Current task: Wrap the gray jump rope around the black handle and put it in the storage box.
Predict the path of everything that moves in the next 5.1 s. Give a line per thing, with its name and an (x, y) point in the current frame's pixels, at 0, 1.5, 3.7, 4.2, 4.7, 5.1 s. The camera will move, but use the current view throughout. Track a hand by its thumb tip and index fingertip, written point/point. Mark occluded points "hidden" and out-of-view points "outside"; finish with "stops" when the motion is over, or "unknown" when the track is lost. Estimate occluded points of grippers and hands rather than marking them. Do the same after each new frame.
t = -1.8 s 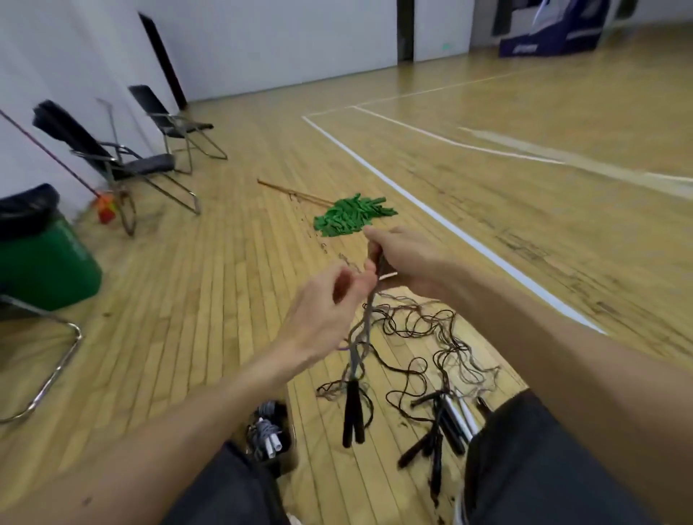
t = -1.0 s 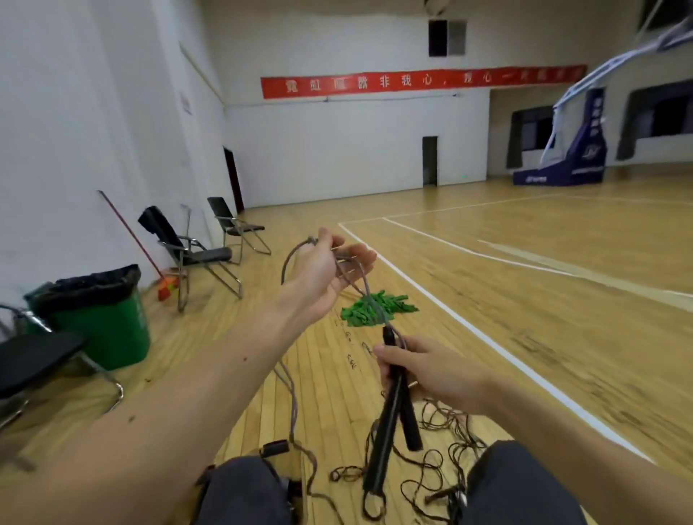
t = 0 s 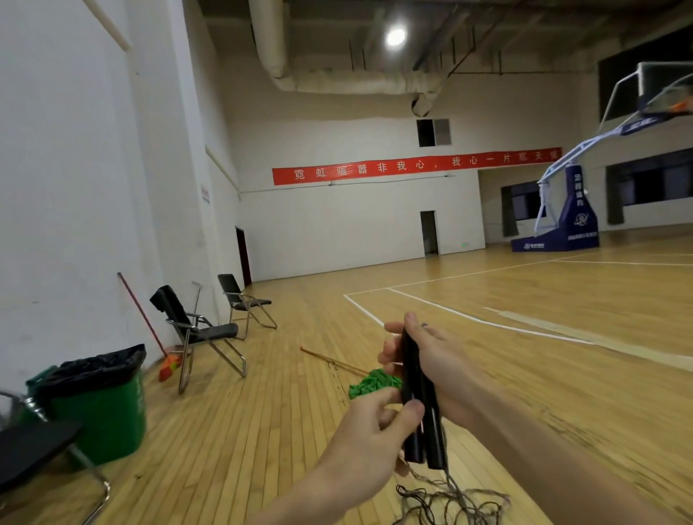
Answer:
gray jump rope with black handles: (421, 398) outside outside outside outside outside
left hand: (420, 397)/(428, 393) (409, 516)/outside outside outside outside outside
right hand: (405, 314)/(382, 330) outside outside outside outside outside

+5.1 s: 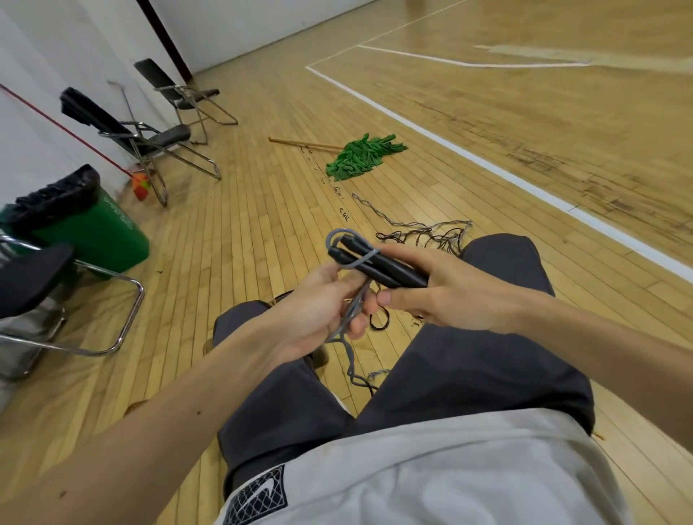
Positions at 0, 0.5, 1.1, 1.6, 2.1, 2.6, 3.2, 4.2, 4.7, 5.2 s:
gray jump rope with black handles: (379, 266) (401, 259) (367, 320) (356, 288) (362, 258) (381, 278) (364, 334) (339, 360) (338, 312) (362, 272)
left hand: (368, 269)/(386, 272) (382, 310)/(386, 292) (377, 286)/(373, 284) (352, 261)/(359, 278) (353, 259)/(376, 275) (365, 302)/(356, 334) (352, 337)/(342, 336) (358, 311)/(358, 331) (336, 313)/(341, 331) (355, 293)/(348, 334)
right hand: (376, 298)/(352, 260) (397, 287)/(384, 264) (373, 347)/(357, 331) (358, 325)/(353, 316) (351, 300)/(378, 308) (364, 301)/(373, 306) (353, 358)/(368, 361) (353, 406)/(383, 400) (333, 365)/(352, 371) (348, 312)/(365, 319)

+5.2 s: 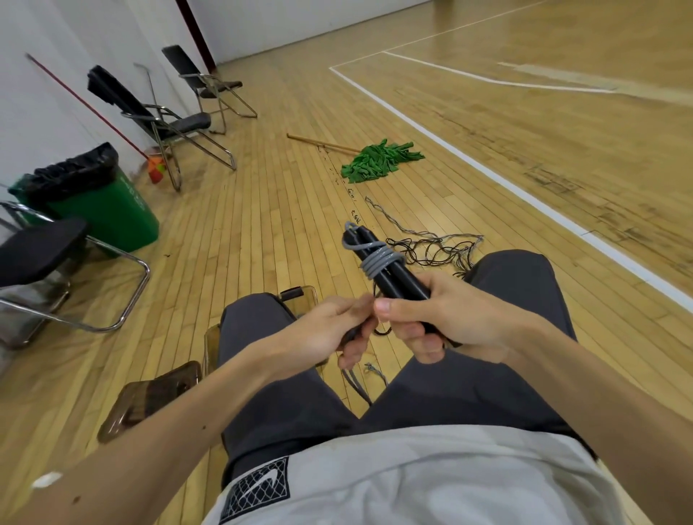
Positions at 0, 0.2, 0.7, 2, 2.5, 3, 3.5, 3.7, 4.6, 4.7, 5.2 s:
gray jump rope with black handles: (388, 273) (397, 267) (388, 284) (371, 351) (364, 339) (377, 280) (386, 262) (410, 238) (383, 327) (377, 331) (362, 325)
left hand: (377, 293)/(366, 334) (373, 292)/(366, 327) (378, 307)/(353, 317) (402, 327)/(376, 313) (395, 293)/(371, 323) (367, 279)/(378, 296) (378, 274)/(376, 306) (379, 290)/(377, 328) (385, 300)/(371, 290) (394, 300)/(377, 296) (383, 285)/(379, 302)
right hand: (373, 311)/(388, 319) (379, 301)/(397, 307) (374, 316)/(385, 316) (386, 387)/(420, 383) (362, 374)/(403, 390) (362, 322)/(369, 332) (380, 309)/(382, 305) (397, 272)/(395, 274) (394, 348)/(404, 348) (387, 355)/(404, 357) (373, 354)/(395, 364)

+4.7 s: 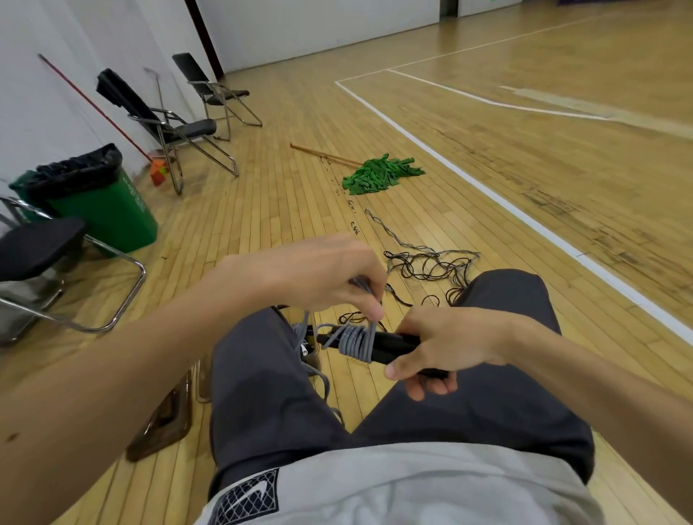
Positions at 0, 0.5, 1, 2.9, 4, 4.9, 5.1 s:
gray jump rope with black handles: (374, 345) (359, 338) (365, 282) (358, 323) (353, 275) (389, 255) (376, 283)
left hand: (391, 315)/(375, 310) (381, 299)/(376, 316) (354, 289)/(368, 305) (388, 289)/(377, 281) (353, 278)/(356, 289) (381, 306)/(360, 310) (367, 287)/(353, 285)
right hand: (382, 370)/(399, 372) (369, 368)/(390, 379) (366, 318)/(362, 322) (365, 347)/(387, 355) (355, 328)/(338, 319) (382, 287)/(386, 289) (373, 313)/(382, 316)

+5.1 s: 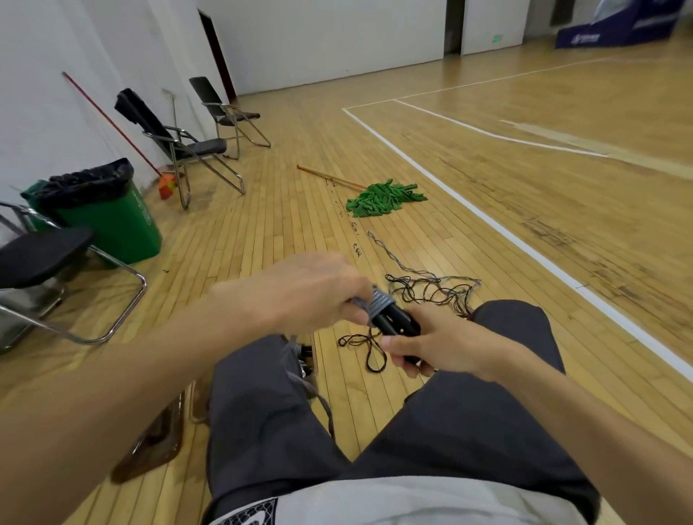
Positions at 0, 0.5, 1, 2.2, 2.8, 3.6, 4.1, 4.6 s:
gray jump rope with black handles: (383, 310) (353, 340) (325, 356) (413, 259) (379, 301) (349, 353) (327, 324) (359, 253)
left hand: (375, 314)/(361, 311) (381, 329)/(372, 310) (407, 290)/(386, 306) (376, 315)/(368, 335) (370, 287)/(353, 285) (382, 313)/(349, 285) (367, 289)/(342, 294) (349, 275)/(353, 300)
right hand: (379, 340)/(388, 343) (366, 375)/(382, 382) (350, 402)/(347, 403) (406, 285)/(406, 286) (377, 324)/(387, 321) (373, 378)/(383, 370) (344, 364)/(348, 359) (347, 312)/(350, 305)

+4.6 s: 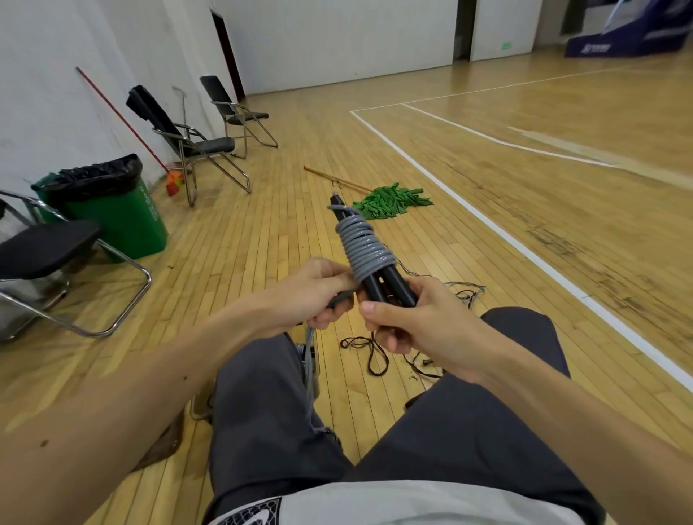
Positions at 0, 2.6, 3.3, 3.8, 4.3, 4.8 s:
gray jump rope with black handles: (370, 255) (352, 287) (377, 286) (375, 304) (349, 344) (336, 355)
left hand: (360, 277)/(363, 301) (349, 312)/(354, 320) (365, 318)/(363, 354) (369, 332)/(346, 340) (406, 344)/(383, 328) (398, 328)/(374, 331)
right hand: (358, 314)/(361, 307) (350, 344)/(364, 307) (371, 316)/(378, 304) (376, 340)/(379, 335) (363, 381)/(378, 381) (348, 390)/(348, 356)

